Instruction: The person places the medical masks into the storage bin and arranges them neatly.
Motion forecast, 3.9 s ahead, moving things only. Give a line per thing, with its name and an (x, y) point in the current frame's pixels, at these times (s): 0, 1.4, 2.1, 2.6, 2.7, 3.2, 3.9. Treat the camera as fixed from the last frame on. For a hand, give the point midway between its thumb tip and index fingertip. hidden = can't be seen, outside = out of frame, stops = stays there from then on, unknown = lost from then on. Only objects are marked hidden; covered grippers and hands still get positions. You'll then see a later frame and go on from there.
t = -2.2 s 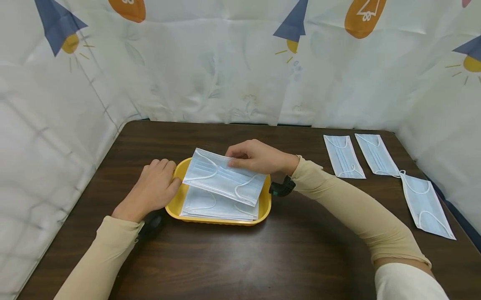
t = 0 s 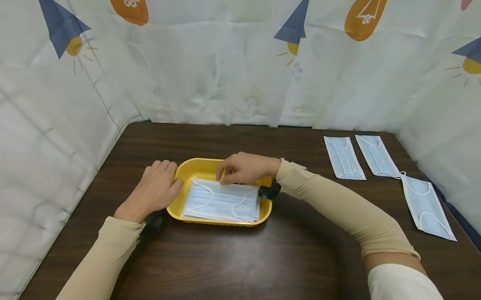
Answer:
right hand: (212, 184) (279, 147) (329, 133) (347, 134) (349, 135) (351, 142) (350, 150)

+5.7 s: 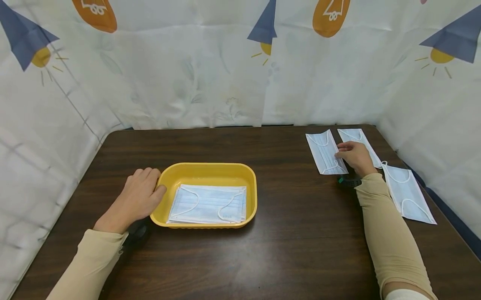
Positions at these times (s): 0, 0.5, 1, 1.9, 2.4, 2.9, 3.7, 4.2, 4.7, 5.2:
light blue medical mask: (326, 152) (327, 153) (327, 153) (326, 152) (322, 150) (319, 146) (307, 147) (295, 149) (281, 149) (266, 144)
right hand: (333, 151) (333, 151) (334, 151) (333, 148) (327, 145) (324, 141) (311, 142) (298, 143) (285, 141) (270, 135)

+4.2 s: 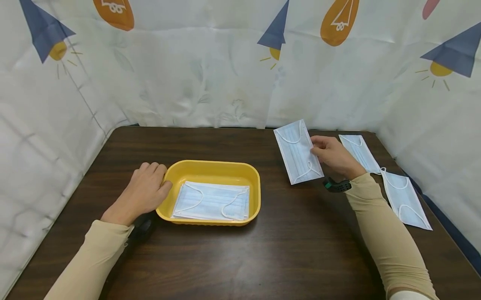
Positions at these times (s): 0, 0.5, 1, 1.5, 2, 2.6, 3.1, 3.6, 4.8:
light blue medical mask: (298, 152) (286, 150) (272, 145) (250, 151) (235, 163) (222, 180) (217, 192) (213, 200) (212, 201)
right hand: (302, 146) (290, 143) (276, 136) (252, 143) (236, 155) (220, 169) (211, 180) (203, 187) (204, 176)

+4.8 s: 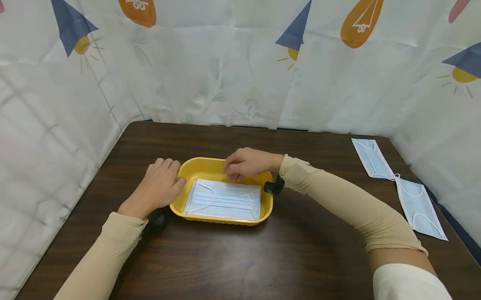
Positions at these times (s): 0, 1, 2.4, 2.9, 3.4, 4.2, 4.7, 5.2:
right hand: (217, 173) (246, 165) (319, 159) (347, 159) (375, 161) (408, 180) (417, 191) (412, 195)

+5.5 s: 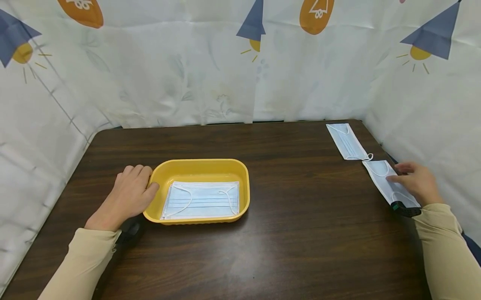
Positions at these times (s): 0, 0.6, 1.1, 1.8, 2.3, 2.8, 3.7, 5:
light blue medical mask: (389, 183) (388, 185) (385, 187) (377, 187) (370, 182) (363, 179) (350, 174) (332, 168)
right hand: (389, 173) (395, 175) (385, 179) (376, 177) (371, 173) (366, 169) (355, 164) (335, 161)

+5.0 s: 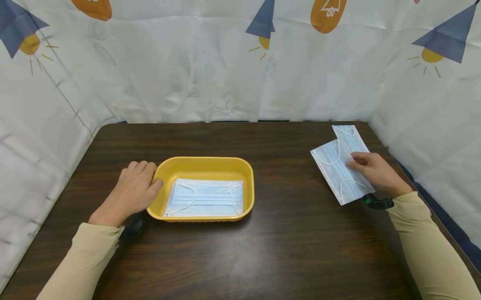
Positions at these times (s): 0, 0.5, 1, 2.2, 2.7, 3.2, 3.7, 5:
light blue medical mask: (342, 171) (336, 169) (327, 166) (298, 158) (287, 154) (272, 150) (248, 150) (208, 182)
right hand: (341, 163) (335, 161) (324, 159) (294, 150) (284, 145) (268, 140) (243, 140) (199, 173)

